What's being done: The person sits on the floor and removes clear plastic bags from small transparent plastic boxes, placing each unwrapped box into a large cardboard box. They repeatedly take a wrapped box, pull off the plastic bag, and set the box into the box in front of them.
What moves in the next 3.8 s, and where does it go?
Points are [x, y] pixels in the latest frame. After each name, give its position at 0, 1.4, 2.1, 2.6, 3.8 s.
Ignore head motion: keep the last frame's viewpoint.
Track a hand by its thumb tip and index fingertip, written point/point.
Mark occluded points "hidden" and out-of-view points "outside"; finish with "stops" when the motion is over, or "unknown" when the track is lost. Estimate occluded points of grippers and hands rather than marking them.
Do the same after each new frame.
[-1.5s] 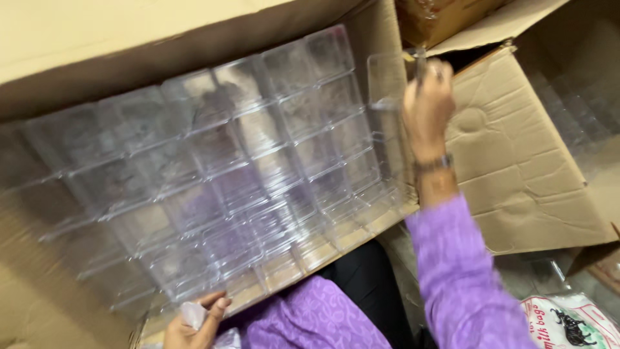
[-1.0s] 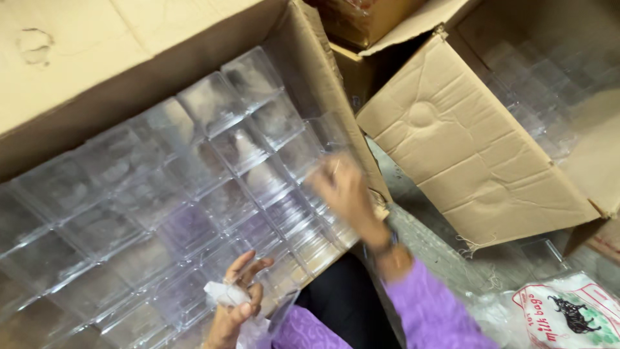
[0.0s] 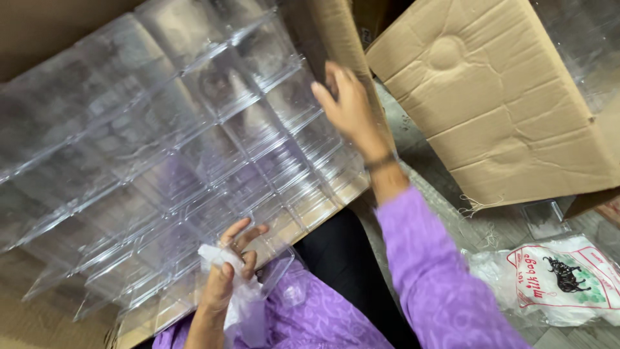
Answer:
crumpled thin plastic bag: [237, 291] outside outside outside outside
clear plastic box: [320, 82] [241, 283] [267, 298] [256, 290] [285, 166]
left hand: [226, 269]/[244, 220] [230, 333]/[202, 276] [208, 309]/[251, 280] [241, 328]/[215, 277] [234, 301]/[244, 293]
right hand: [318, 89]/[328, 70] [236, 344]/[219, 284] outside/[231, 303] [252, 330]/[245, 280] [272, 197]/[256, 169]

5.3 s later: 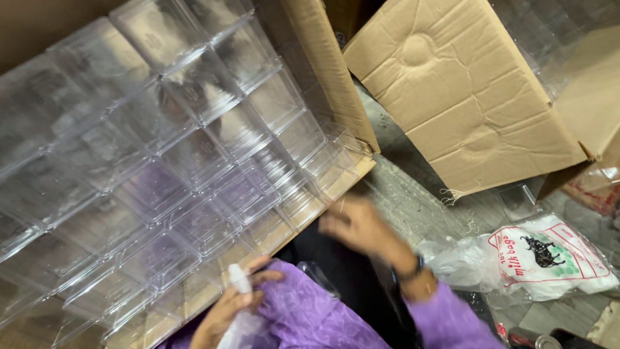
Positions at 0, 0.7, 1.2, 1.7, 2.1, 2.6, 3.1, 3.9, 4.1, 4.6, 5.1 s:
crumpled thin plastic bag: [242, 315] [253, 303] [256, 307] [257, 305] [257, 293] [257, 287] [250, 294] [253, 297] [249, 307] [251, 322] outside
clear plastic box: hidden [286, 62] [305, 63] [286, 164] stops
clear plastic box: hidden hidden hidden hidden hidden hidden hidden [292, 58] [331, 80] [269, 256] [245, 296]
clear plastic box: hidden hidden hidden hidden [297, 64] [332, 74] [359, 264] stops
clear plastic lid: [315, 281] [285, 279] [288, 279] [290, 276] [291, 273] [291, 272] [286, 281] [285, 276] [279, 271] [245, 259] [227, 300]
left hand: [249, 301]/[266, 260] [248, 282]/[272, 258] [251, 285]/[273, 259] [255, 282]/[279, 255] [252, 277]/[278, 254] [250, 280]/[276, 254] [244, 283]/[277, 260] [253, 283]/[281, 257] [247, 282]/[275, 250] [223, 283]/[247, 229] [253, 322]/[230, 252]
right hand: [324, 226]/[324, 211] [290, 67]/[291, 57] [299, 86]/[317, 49] [297, 174]/[298, 143] [296, 81]/[307, 56] [333, 107]/[343, 73] [329, 172]/[326, 167] [287, 69]/[291, 69] [330, 84]/[335, 74] [279, 275]/[278, 225] [270, 321]/[258, 261]

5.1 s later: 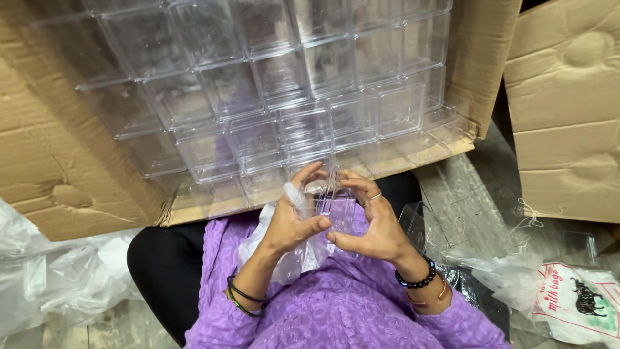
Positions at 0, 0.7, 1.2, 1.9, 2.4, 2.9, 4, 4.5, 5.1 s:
crumpled thin plastic bag: [289, 242] [275, 270] [271, 222] [300, 106] [297, 134] [257, 226] [277, 255] [267, 257] [253, 273]
clear plastic box: [334, 202] [323, 235] [465, 105] [444, 89] [439, 97] stops
clear plastic box: [418, 225] [418, 225] [418, 225] [418, 225] [418, 225] [418, 225] [413, 222] [294, 220] [266, 225]
clear plastic lid: [320, 197] [310, 230] [469, 96] [446, 85] [440, 94] hidden hidden hidden hidden
clear plastic lid: hidden hidden [340, 239] [340, 239] [340, 239] [340, 239] [333, 230] [271, 210] [254, 221]
left hand: [329, 226]/[318, 165] [305, 218]/[323, 204] [331, 178]/[327, 167] [391, 121]/[382, 94] [394, 121]/[380, 103] [341, 212]/[333, 209] [359, 261]/[347, 199] [274, 234]/[268, 179] [270, 253]/[258, 193]
right hand: [331, 236]/[343, 182] [330, 273]/[323, 210] [431, 119]/[475, 91] [422, 105]/[460, 78] [457, 54]/[467, 41] [486, 68]/[489, 77] [391, 242]/[414, 187] [294, 232]/[304, 172] [272, 255]/[279, 191]

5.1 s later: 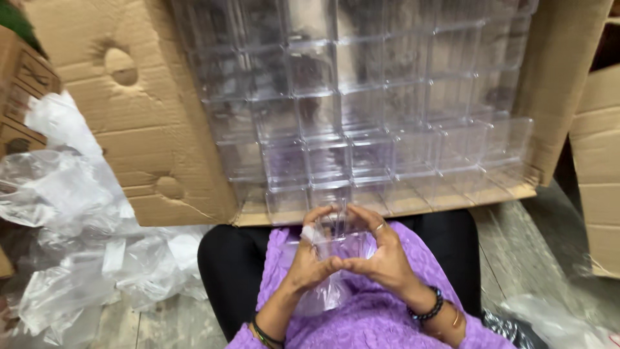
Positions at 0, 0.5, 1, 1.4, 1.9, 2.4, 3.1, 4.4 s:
crumpled thin plastic bag: [320, 279] [294, 287] [291, 277] [288, 285] [292, 288] [288, 279] [262, 298] hidden
clear plastic box: [339, 235] [322, 250] [309, 230] [306, 235] [312, 232] [303, 229] [284, 126] hidden
clear plastic lid: [325, 231] [310, 246] [296, 227] [295, 233] [300, 228] [296, 230] [284, 122] hidden
left hand: [341, 261]/[329, 206] [296, 237]/[310, 212] [315, 254]/[294, 198] [318, 263]/[298, 201] [294, 213]/[307, 199] [314, 256]/[293, 199] [252, 244]/[257, 243] [350, 218]/[362, 206]
right hand: [339, 265]/[350, 207] [334, 280]/[320, 228] [320, 260]/[318, 211] [325, 266]/[323, 217] [328, 264]/[313, 210] [318, 265]/[311, 214] [300, 167]/[298, 132] [464, 64]/[462, 57]

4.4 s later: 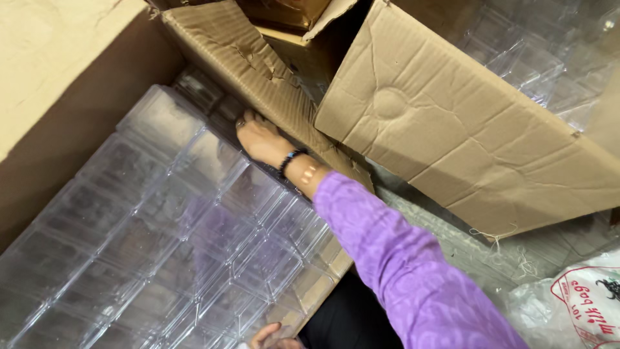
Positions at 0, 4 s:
left hand: [275, 343]/[280, 315] outside/[307, 322]
right hand: [251, 134]/[247, 128] [234, 114]/[236, 114]

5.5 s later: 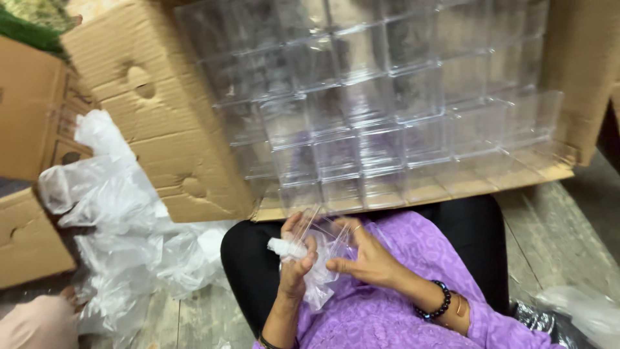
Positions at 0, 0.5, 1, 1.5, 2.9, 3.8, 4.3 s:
crumpled thin plastic bag: [312, 267] [291, 276] [295, 273] [294, 279] [296, 282] [289, 289] [292, 270]
clear plastic box: [325, 233] [312, 223] [317, 235] [307, 234] [311, 232] [302, 241] [301, 219]
left hand: [312, 263]/[299, 212] [252, 244]/[283, 209] [288, 250]/[285, 206] [314, 268]/[292, 212] [294, 249]/[294, 208] [304, 268]/[289, 213] [300, 218]/[298, 188]
right hand: [331, 265]/[335, 224] [337, 215]/[327, 195] [319, 266]/[314, 209] [323, 268]/[319, 216] [308, 265]/[312, 221] [313, 271]/[308, 221] [312, 248]/[308, 199]

